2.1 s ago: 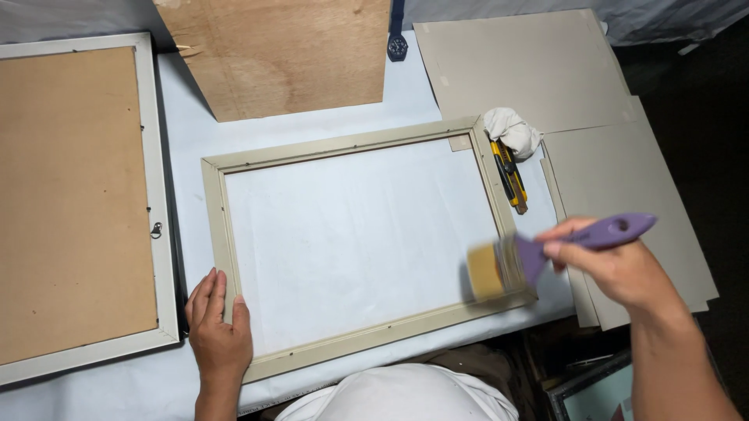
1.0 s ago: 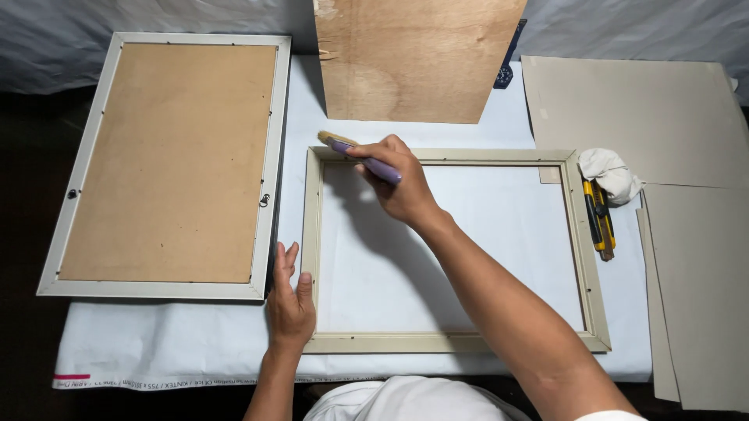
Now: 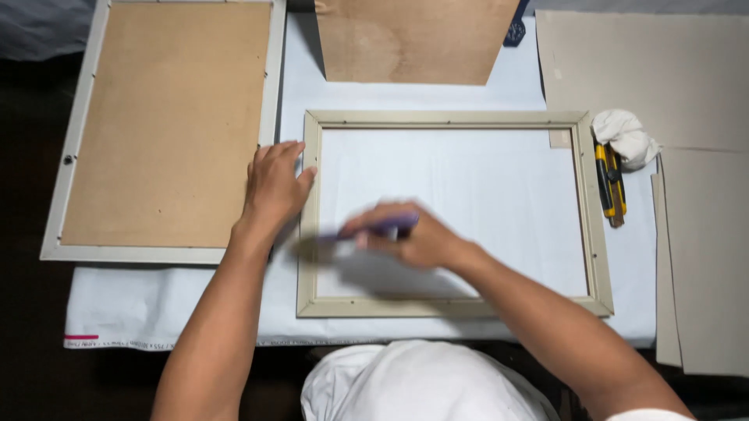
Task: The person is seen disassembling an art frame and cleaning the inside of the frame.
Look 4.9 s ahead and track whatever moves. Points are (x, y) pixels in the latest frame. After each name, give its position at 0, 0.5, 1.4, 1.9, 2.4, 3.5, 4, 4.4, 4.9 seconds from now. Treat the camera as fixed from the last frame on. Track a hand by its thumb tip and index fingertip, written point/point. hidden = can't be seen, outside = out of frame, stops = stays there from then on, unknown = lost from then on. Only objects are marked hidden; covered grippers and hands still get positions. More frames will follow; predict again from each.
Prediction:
purple-handled paintbrush: (351, 234) (333, 338) (457, 340) (390, 295) (634, 273) (346, 227) (614, 213) (386, 194) (489, 149)
right hand: (358, 246)/(345, 232) (339, 344)/(332, 339) (463, 355)/(453, 349) (386, 310)/(383, 288) (635, 272)/(641, 279) (337, 242)/(339, 226) (603, 212)/(606, 209) (379, 196)/(381, 185) (476, 149)/(477, 139)

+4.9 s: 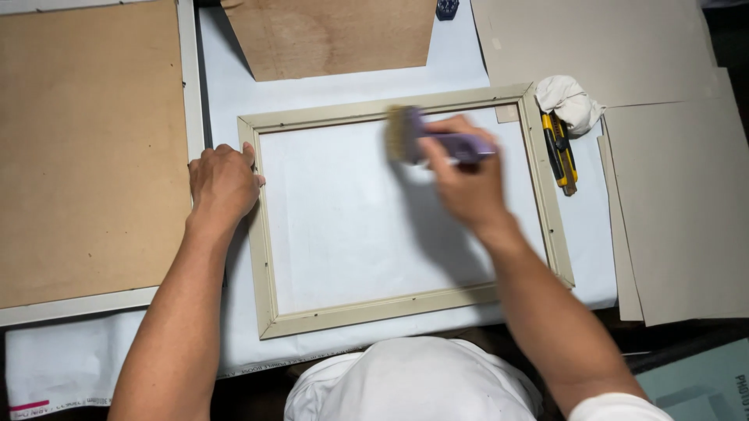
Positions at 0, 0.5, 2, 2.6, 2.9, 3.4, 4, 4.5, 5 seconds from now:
purple-handled paintbrush: (435, 140) (509, 108) (348, 168) (511, 141) (527, 133) (299, 141) (368, 292) (530, 238) (300, 130)
left hand: (254, 178)/(248, 152) (252, 177)/(248, 151) (396, 327)/(359, 260) (343, 331)/(278, 270) (340, 335)/(266, 273) (332, 328)/(256, 277) (330, 328)/(256, 276) (319, 323)/(251, 276) (303, 316)/(261, 278)
right hand: (422, 142)/(421, 131) (507, 109)/(509, 99) (351, 196)/(338, 183) (510, 158)/(505, 140) (527, 127)/(534, 122) (295, 145)/(298, 141) (373, 302)/(380, 300) (530, 245)/(534, 247) (298, 132)/(298, 130)

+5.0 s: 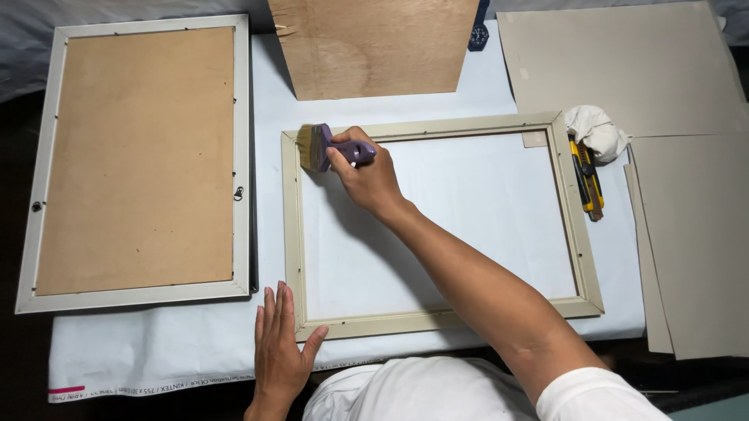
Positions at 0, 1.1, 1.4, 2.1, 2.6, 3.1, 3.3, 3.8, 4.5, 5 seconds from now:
purple-handled paintbrush: (334, 150) (507, 205) (322, 161) (588, 160) (512, 237) (332, 204) (337, 306) (600, 244) (498, 226) (344, 226)
left hand: (324, 328)/(286, 288) (324, 332)/(281, 288) (340, 339)/(280, 290) stops
right hand: (332, 152)/(332, 149) (500, 216)/(500, 201) (328, 169)/(324, 157) (590, 165)/(584, 160) (515, 239)/(508, 234) (335, 203)/(337, 208) (341, 317)/(341, 309) (600, 244)/(598, 247) (501, 225)/(495, 225) (345, 236)/(341, 227)

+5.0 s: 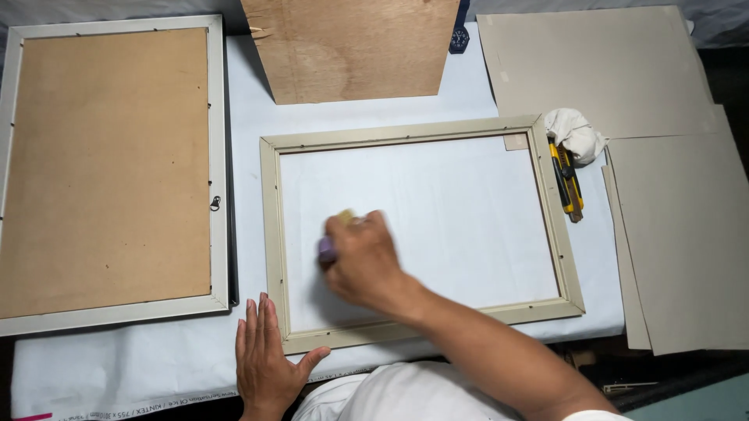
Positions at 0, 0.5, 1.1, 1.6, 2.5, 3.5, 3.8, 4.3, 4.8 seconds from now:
purple-handled paintbrush: (334, 239) (563, 197) (357, 191) (476, 142) (328, 264) (386, 332) (427, 174) (470, 170) (503, 184)
right hand: (335, 248)/(330, 239) (572, 192)/(566, 193) (364, 185)/(360, 184) (473, 147)/(474, 148) (331, 275)/(329, 273) (395, 358)/(398, 349) (422, 191)/(423, 181) (467, 190)/(464, 172) (500, 200)/(496, 186)

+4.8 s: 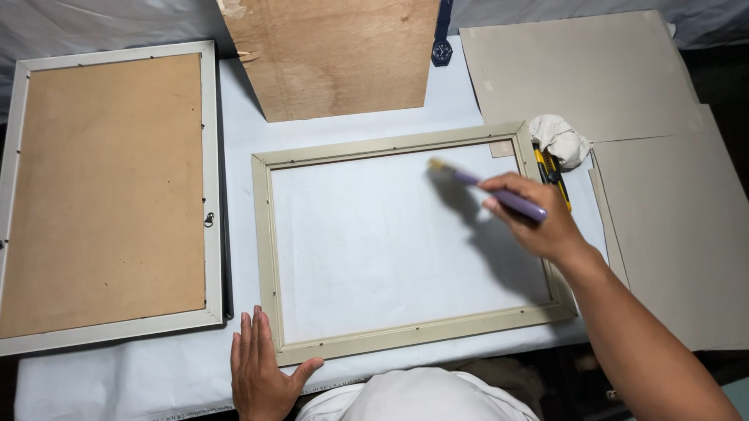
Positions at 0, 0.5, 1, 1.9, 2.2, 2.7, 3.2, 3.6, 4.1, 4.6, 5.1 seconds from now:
purple-handled paintbrush: (487, 188) (509, 212) (553, 302) (554, 256) (284, 287) (545, 211) (343, 222) (515, 164) (353, 166) (602, 175) (588, 257)
right hand: (486, 204)/(481, 191) (512, 227)/(504, 216) (549, 318)/(545, 308) (544, 254)/(551, 261) (275, 290)/(280, 294) (536, 210)/(541, 221) (345, 212)/(342, 217) (511, 168)/(516, 163) (355, 156)/(353, 157) (596, 193)/(596, 178) (629, 233)/(600, 205)

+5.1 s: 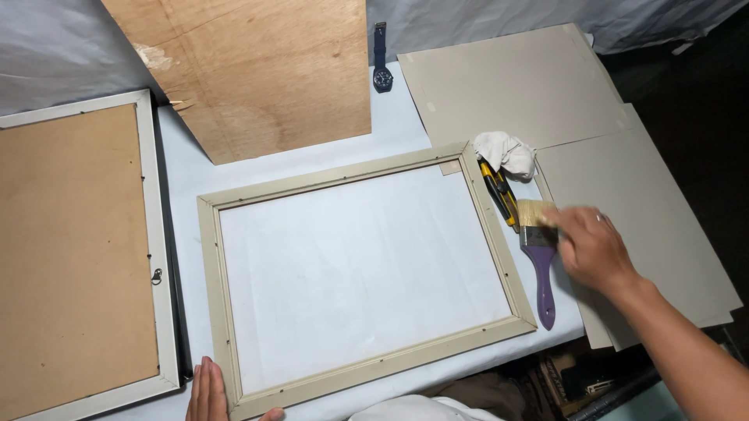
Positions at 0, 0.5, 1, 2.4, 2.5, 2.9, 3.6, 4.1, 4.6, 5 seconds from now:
crumpled white cloth: (506, 154) (497, 154) (453, 211) (347, 223) (415, 208) (383, 216) (257, 371) (269, 258) (303, 215) (345, 350)
left hand: (285, 410)/(217, 365) (250, 342)/(213, 321) (243, 314)/(204, 301) (224, 269)/(205, 248) (223, 269)/(205, 249) (220, 268)/(204, 248) (225, 269)/(203, 252) (220, 269)/(202, 250) stops
right hand: (574, 236)/(543, 213) (533, 161)/(506, 149) (445, 219)/(456, 199) (355, 239)/(348, 218) (422, 222)/(422, 204) (385, 232)/(394, 208) (277, 372)/(246, 362) (282, 266)/(271, 249) (316, 218)/(307, 204) (360, 348)/(339, 337)

